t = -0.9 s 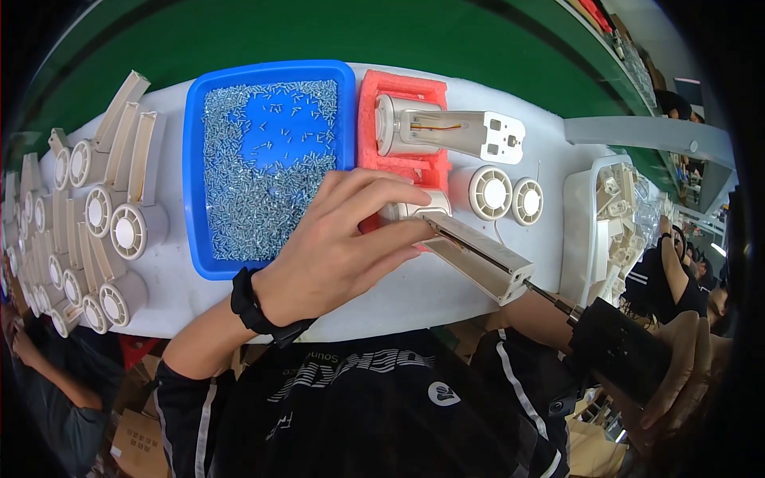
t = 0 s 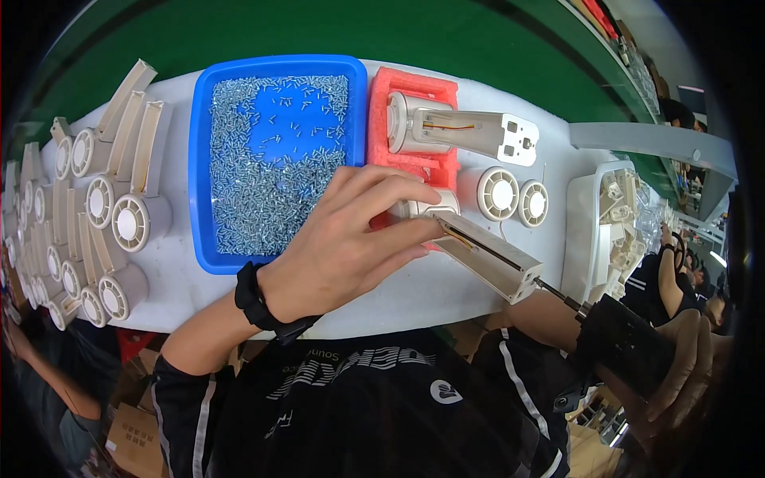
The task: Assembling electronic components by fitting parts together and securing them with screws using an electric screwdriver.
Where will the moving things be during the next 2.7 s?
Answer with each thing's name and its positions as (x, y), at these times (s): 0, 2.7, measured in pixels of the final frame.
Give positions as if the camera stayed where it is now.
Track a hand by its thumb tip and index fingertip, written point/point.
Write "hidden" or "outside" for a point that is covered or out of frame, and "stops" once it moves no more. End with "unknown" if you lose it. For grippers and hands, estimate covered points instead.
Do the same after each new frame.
left hand: (418, 257)/(427, 235) (407, 245)/(432, 210)

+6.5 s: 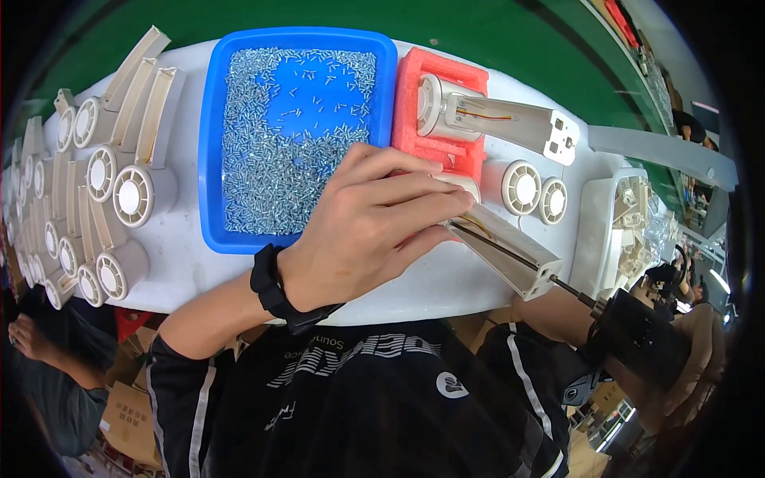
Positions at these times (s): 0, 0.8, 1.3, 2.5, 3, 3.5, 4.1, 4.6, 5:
black electric screwdriver: hidden hidden (629, 353) (661, 334) (647, 327) (632, 293) (641, 278) (644, 275) (643, 282)
white mini fan with attached handle: (493, 118) (493, 118) (493, 118) (483, 125) (493, 145) stops
left hand: (433, 237)/(467, 204) (442, 238)/(474, 205) (437, 239)/(463, 208) (455, 144)/(470, 103) (454, 155)/(483, 121) stops

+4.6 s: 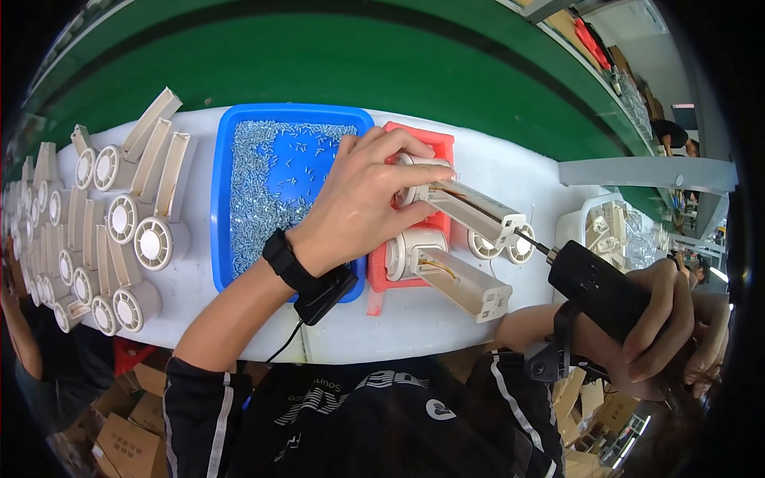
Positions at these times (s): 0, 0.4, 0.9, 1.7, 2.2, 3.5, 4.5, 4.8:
black electric screwdriver: (600, 290) (604, 297) (596, 287) (605, 306) (595, 295) (650, 370) (563, 280) (537, 282)
white mini fan with attached handle: (442, 270) (442, 270) (442, 270) (442, 270) (442, 270) (442, 270) (280, 7) (253, 29)
white mini fan with attached handle: (457, 201) (454, 199) (451, 196) (452, 200) (451, 202) (445, 189) outside (249, 18)
right hand: (656, 400)/(673, 391) (644, 420)/(665, 402) (638, 411)/(666, 394) (669, 392)/(670, 393) (681, 382)/(677, 388) (657, 418)/(674, 393) (565, 287)/(579, 272) (540, 328)/(537, 303)

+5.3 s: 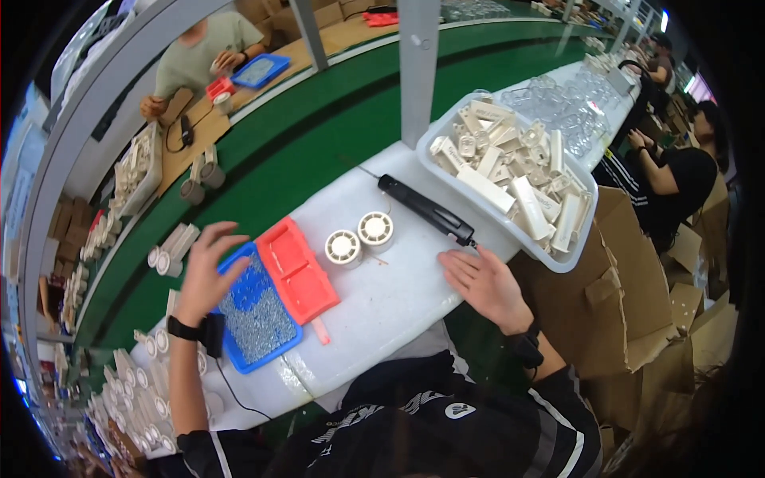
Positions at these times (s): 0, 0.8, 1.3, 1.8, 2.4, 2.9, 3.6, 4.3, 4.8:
round white fan head: (343, 249) (281, 245) stops
round white fan head: (375, 229) (358, 240) (291, 290) (301, 286) stops
white plastic fan handle: hidden hidden hidden hidden hidden hidden (382, 236) (413, 195) (330, 223)
left hand: (245, 262)/(242, 236) (288, 261)/(273, 232) (283, 260)/(266, 238) (292, 296)/(282, 267) (312, 304)/(302, 272) (313, 304)/(304, 271) (315, 304)/(305, 271) (312, 290)/(311, 283) (313, 290)/(311, 285)
right hand: (480, 245)/(452, 250) (374, 255)/(366, 218) (315, 298)/(295, 282) (321, 296)/(315, 281) (472, 126)/(490, 113) (476, 134)/(488, 124) (375, 245)/(391, 236) (395, 179)/(389, 167) (319, 231)/(320, 187)

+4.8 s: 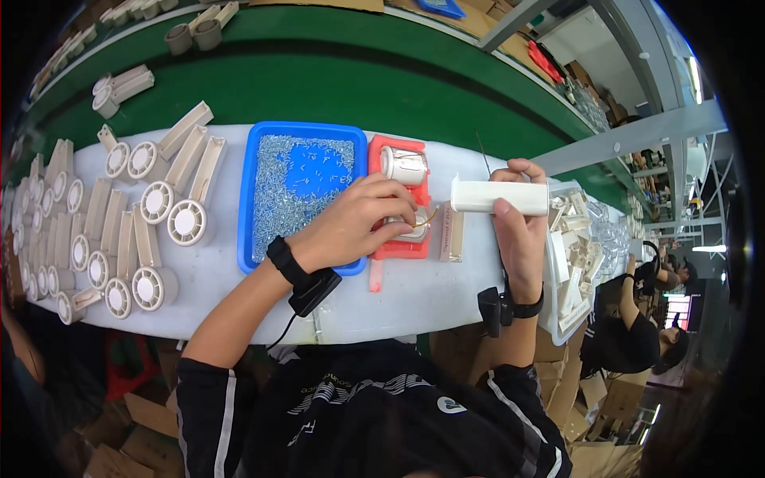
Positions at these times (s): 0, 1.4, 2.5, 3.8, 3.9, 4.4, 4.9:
white plastic fan handle: (500, 197) (436, 221) (422, 226) (448, 232) stops
white plastic fan handle: (452, 233) (452, 233) hidden (516, 161) (510, 142) (452, 146) (433, 154)
left hand: (403, 231)/(406, 225) (395, 246)/(383, 231) (397, 249)/(375, 232) (389, 167)/(390, 139) (401, 166)/(407, 145) (410, 167)/(413, 158) (400, 190)/(373, 178)
right hand: (498, 198)/(509, 162) (427, 238)/(461, 187) (427, 233)/(428, 209) (500, 167)/(501, 138) (497, 145)/(501, 117) (433, 163)/(439, 129) (417, 175)/(427, 135)

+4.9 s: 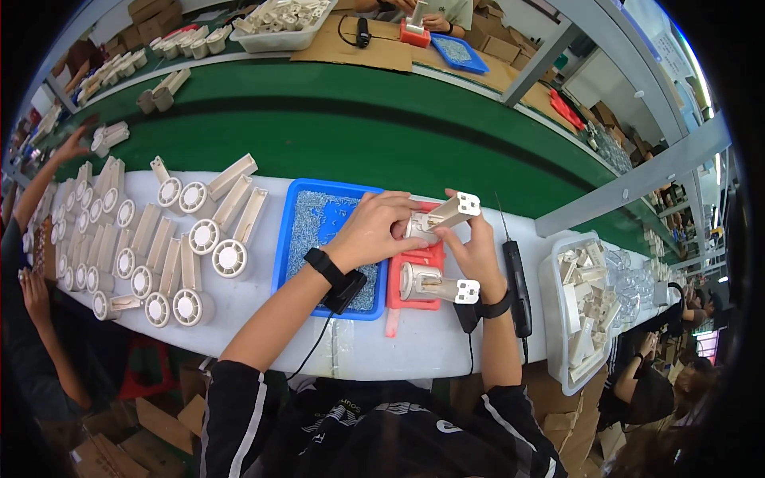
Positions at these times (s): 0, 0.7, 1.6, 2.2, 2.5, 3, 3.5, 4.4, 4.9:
black electric screwdriver: (518, 287) (518, 287) (518, 287) (518, 287) (517, 289) (532, 303) (594, 314) (650, 353) (631, 355)
white plastic fan handle: (451, 212) (443, 217) (427, 213) (443, 225) stops
left hand: (420, 244)/(396, 232) (422, 254)/(398, 242) (422, 247)/(405, 234) (420, 253)/(418, 227) (414, 246)/(414, 204) (415, 244)/(415, 201) (414, 237)/(414, 191) (422, 298)/(437, 270) (423, 298)/(437, 272)
right hand: (436, 230)/(446, 193) (433, 234)/(443, 207) (426, 233)/(430, 201) (463, 270)/(480, 230) (517, 335)/(537, 318) (531, 341)/(548, 327) (632, 309)/(659, 321) (685, 402)/(693, 378) (679, 400)/(692, 372)

